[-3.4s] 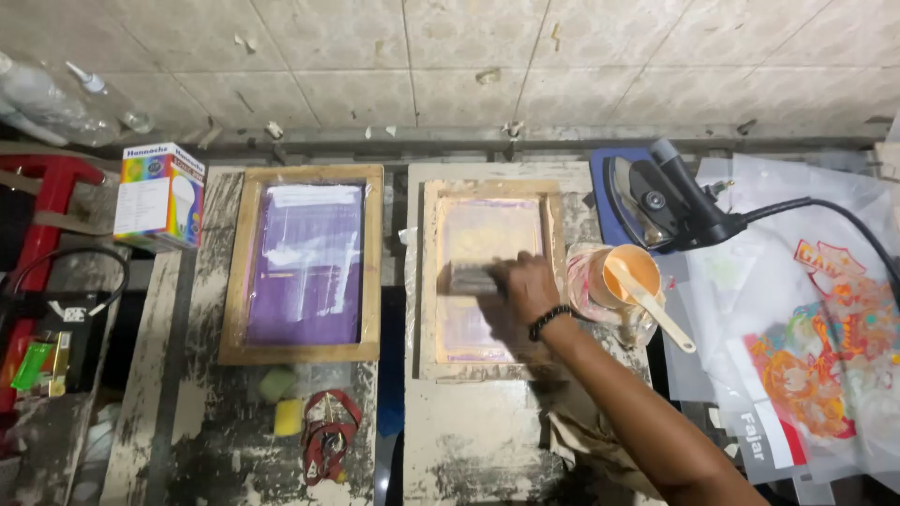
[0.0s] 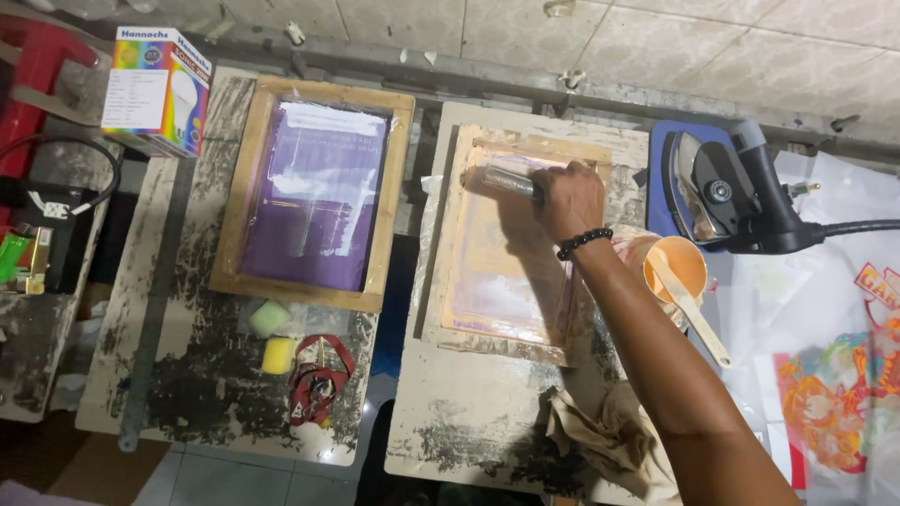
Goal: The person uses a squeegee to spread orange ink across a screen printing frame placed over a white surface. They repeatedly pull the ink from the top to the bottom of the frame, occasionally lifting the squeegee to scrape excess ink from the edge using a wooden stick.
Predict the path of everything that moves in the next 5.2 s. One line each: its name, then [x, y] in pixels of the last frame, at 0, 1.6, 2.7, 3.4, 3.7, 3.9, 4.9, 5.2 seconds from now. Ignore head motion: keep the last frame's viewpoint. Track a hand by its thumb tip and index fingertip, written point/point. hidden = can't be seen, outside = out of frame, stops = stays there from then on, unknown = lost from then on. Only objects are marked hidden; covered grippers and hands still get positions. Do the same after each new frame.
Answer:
metal-handled squeegee: [512, 181] [502, 226] [501, 187] [501, 236] [509, 171] [500, 193] [517, 192] [501, 213]
right hand: [542, 197]/[536, 193] [520, 231]/[517, 233] [529, 192]/[528, 198] [519, 247]/[516, 238] [536, 187]/[535, 191] [520, 203]/[523, 206] [543, 207]/[535, 200] [519, 224]/[518, 229]

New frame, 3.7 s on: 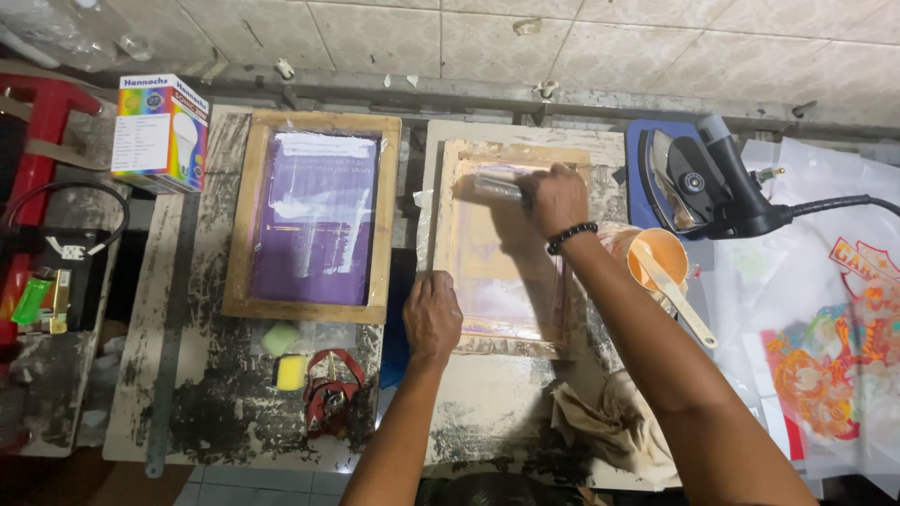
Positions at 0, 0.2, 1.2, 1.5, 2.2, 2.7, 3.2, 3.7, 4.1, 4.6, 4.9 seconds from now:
metal-handled squeegee: [501, 188] [494, 209] [509, 207] [496, 228] [503, 265] [499, 238] [503, 219] [505, 188] [501, 271] [505, 260] [502, 188]
right hand: [527, 201]/[527, 204] [514, 217]/[516, 219] [535, 219]/[527, 213] [514, 237]/[514, 242] [519, 270]/[513, 264] [521, 243]/[521, 244] [522, 223]/[514, 221] [530, 202]/[526, 203] [521, 279]/[519, 280] [521, 257]/[516, 258] [532, 203]/[528, 197]

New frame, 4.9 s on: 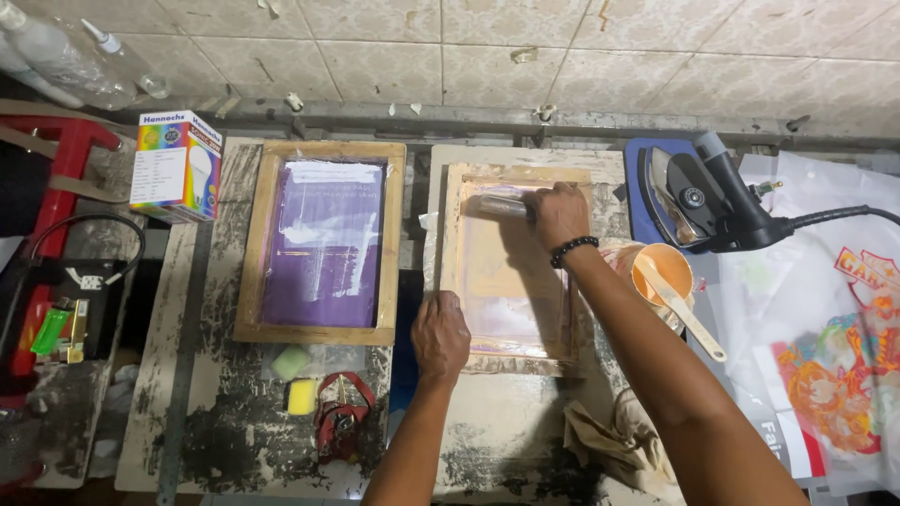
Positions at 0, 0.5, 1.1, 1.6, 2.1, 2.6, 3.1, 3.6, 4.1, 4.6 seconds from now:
metal-handled squeegee: [506, 207] [510, 289] [515, 232] [508, 288] [508, 265] [506, 227] [514, 236] [508, 208] [515, 285] [513, 270]
right hand: [536, 221]/[532, 214] [533, 280]/[535, 288] [539, 242]/[531, 236] [532, 295]/[529, 294] [527, 270]/[520, 269] [534, 239]/[532, 238] [530, 241]/[523, 236] [536, 215]/[532, 208] [537, 286]/[537, 289] [538, 269]/[536, 271]

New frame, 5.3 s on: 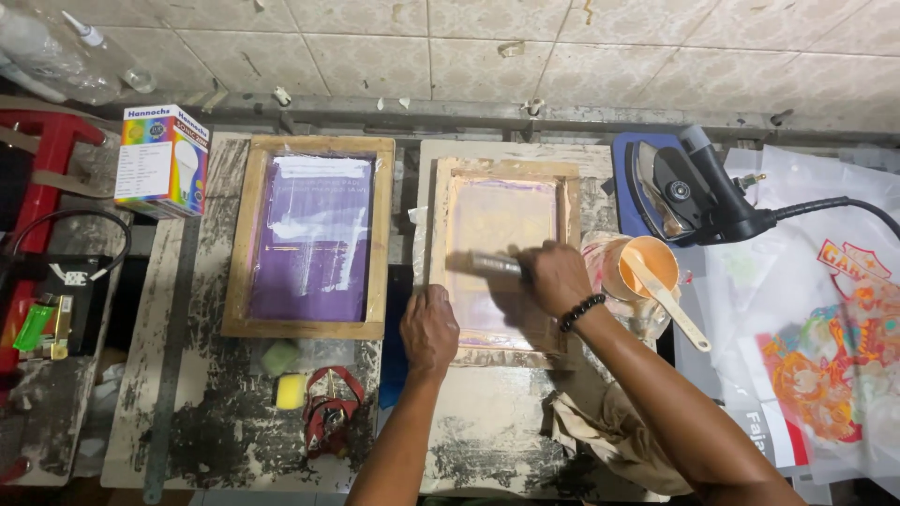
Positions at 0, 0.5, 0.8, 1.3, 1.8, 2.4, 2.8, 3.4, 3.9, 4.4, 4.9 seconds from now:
metal-handled squeegee: [501, 264] [502, 251] [494, 206] [502, 227] [506, 209] [503, 285] [512, 288] [498, 244] [522, 213] [549, 230] [529, 267]
right hand: [527, 270]/[525, 272] [528, 254]/[529, 255] [521, 216]/[519, 220] [523, 238]/[516, 236] [531, 220]/[528, 218] [524, 292]/[528, 291] [521, 303]/[512, 279] [510, 250]/[506, 232] [527, 227]/[540, 209] [544, 243]/[555, 227] [544, 289]/[540, 267]

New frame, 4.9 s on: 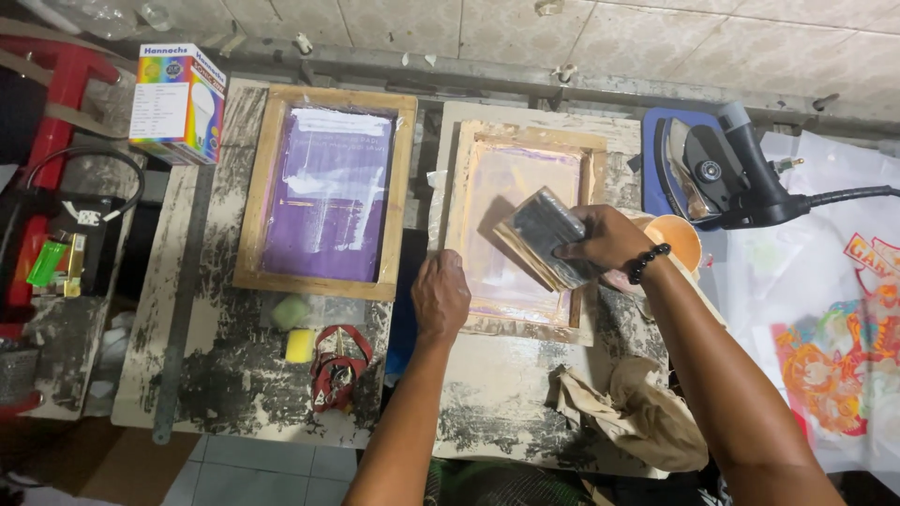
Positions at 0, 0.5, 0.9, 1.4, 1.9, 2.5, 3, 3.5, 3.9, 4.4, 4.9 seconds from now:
metal-handled squeegee: [546, 239] [523, 261] [526, 221] [524, 157] [535, 140] [554, 255] [526, 270] [525, 265] [517, 266] [507, 255] [499, 250]
flat wooden stick: [690, 280] [690, 280] [690, 280] [690, 280] [690, 280] [690, 280] [690, 280] [678, 263] [746, 255] [623, 220] [616, 225]
left hand: [456, 256]/[455, 263] [457, 256]/[457, 261] [459, 255]/[458, 261] [460, 257]/[459, 260] [458, 258]/[458, 262] [479, 315]/[477, 307] [508, 267]/[494, 262] [497, 239]/[484, 234] [489, 232]/[488, 227] [488, 217]/[483, 222] [481, 208]/[466, 211]
right hand: [559, 262]/[557, 240] [533, 277]/[532, 258] [539, 229]/[528, 200] [536, 166]/[529, 138] [556, 170]/[559, 145] [540, 263]/[561, 257] [533, 338]/[546, 293] [699, 303]/[701, 289] [776, 307]/[761, 316] [665, 252]/[669, 261] [660, 252]/[661, 259]

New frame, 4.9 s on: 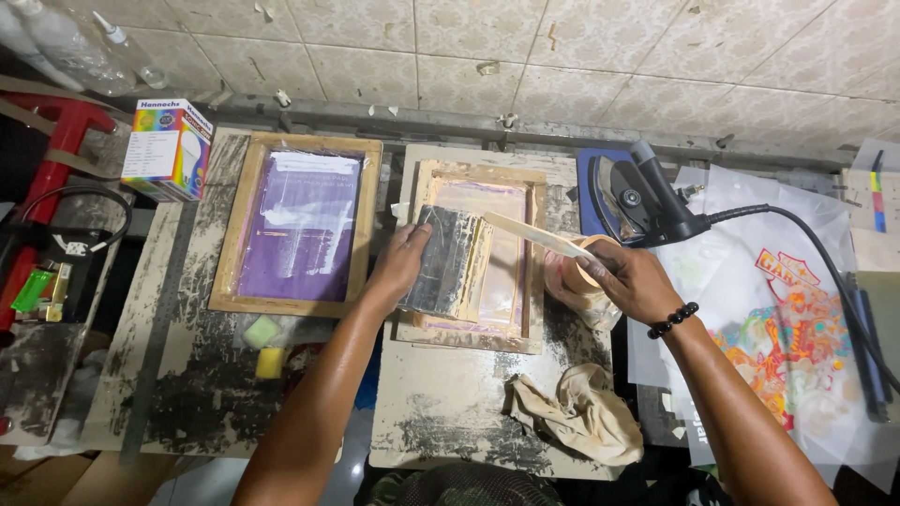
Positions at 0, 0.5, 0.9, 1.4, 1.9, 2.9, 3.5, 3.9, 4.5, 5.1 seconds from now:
metal-handled squeegee: [447, 263] [447, 264] [443, 260] [431, 244] [404, 265] [434, 255] [443, 268] stops
flat wooden stick: [546, 239] [537, 266] [525, 295] [522, 331] [508, 255] [554, 264] [555, 253] [545, 248] [540, 263] [535, 298]
left hand: [428, 225]/[420, 231] [431, 225]/[417, 231] [426, 224]/[412, 229] [411, 214]/[404, 221] [379, 237]/[377, 241] [432, 276]/[422, 261] [451, 288]/[427, 280] [448, 287]/[425, 283] [447, 283]/[427, 284] [445, 282]/[421, 271]
right hand: [580, 259]/[583, 266] [580, 285]/[578, 292] [567, 314]/[562, 317] [565, 340]/[558, 349] [512, 293]/[514, 260] [587, 306]/[572, 304] [595, 273]/[587, 274] [583, 264]/[573, 261] [578, 282]/[566, 279] [572, 315]/[555, 316]

